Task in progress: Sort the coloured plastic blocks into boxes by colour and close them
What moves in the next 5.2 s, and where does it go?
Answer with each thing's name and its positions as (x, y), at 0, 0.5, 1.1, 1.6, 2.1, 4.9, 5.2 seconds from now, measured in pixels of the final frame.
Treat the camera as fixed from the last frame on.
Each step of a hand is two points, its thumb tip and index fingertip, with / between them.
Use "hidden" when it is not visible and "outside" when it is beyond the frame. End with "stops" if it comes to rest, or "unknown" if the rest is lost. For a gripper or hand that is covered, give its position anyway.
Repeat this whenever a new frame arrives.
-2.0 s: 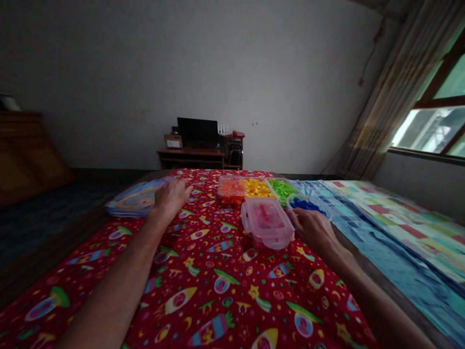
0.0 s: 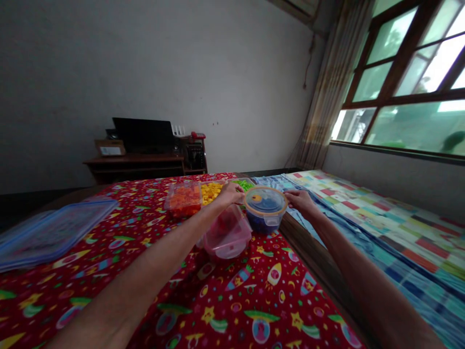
round clear lid with orange rim: (265, 201) (266, 204) (271, 209) stops
rectangular clear lid with blue rim: (62, 229) (62, 229) (62, 229) (62, 229) (62, 229) hidden (28, 215)
left hand: (244, 197)/(245, 196) (248, 200)/(247, 203) (252, 201)/(249, 208) (195, 215)/(194, 215) (211, 220)/(206, 219) unknown
right hand: (283, 194)/(282, 195) (282, 199)/(284, 207) (284, 203)/(286, 209) (243, 231)/(237, 224) (246, 249)/(246, 244) (257, 279)/(246, 253) (251, 259)/(242, 236)

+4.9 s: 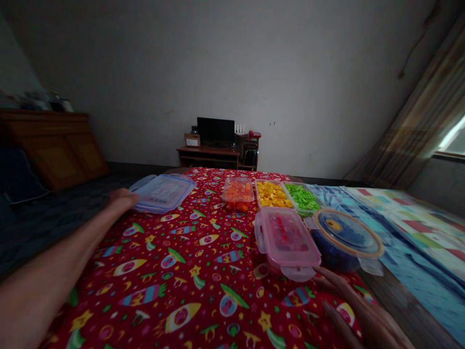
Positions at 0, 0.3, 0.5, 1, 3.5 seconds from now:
rectangular clear lid with blue rim: hidden (158, 180) (195, 146) (303, 155) (273, 189)
right hand: (335, 313)/(320, 274) (344, 290)/(325, 254) (302, 170)/(287, 176) (317, 151)/(319, 147) (286, 182)/(286, 178)

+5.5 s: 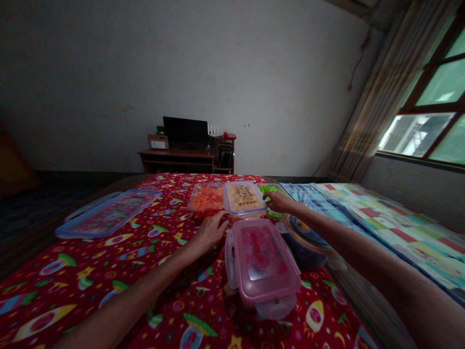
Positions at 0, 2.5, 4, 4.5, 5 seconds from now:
rectangular clear lid with blue rim: (113, 212) (113, 212) (111, 206) (123, 162) (250, 156)
left hand: (228, 221)/(232, 215) (229, 225)/(233, 212) (110, 220)/(106, 226) (74, 178)/(78, 177) (237, 173)/(239, 172)
right hand: (269, 204)/(263, 201) (271, 213)/(272, 213) (289, 199)/(280, 198) (260, 203)/(260, 209) (269, 173)/(272, 171)

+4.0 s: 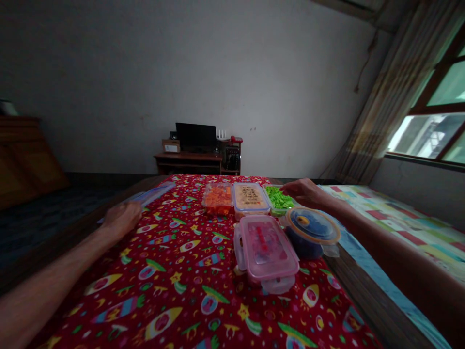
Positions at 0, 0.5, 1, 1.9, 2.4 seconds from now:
rectangular clear lid with blue rim: (144, 200) (157, 165) (255, 159) (283, 190) hidden
left hand: (141, 212)/(138, 216) (121, 177)/(125, 176) (244, 174)/(247, 173) (240, 212)/(240, 214) (241, 215)/(242, 216)
right hand: (289, 196)/(282, 196) (264, 199)/(264, 204) (272, 174)/(275, 172) (299, 194)/(304, 195) unknown

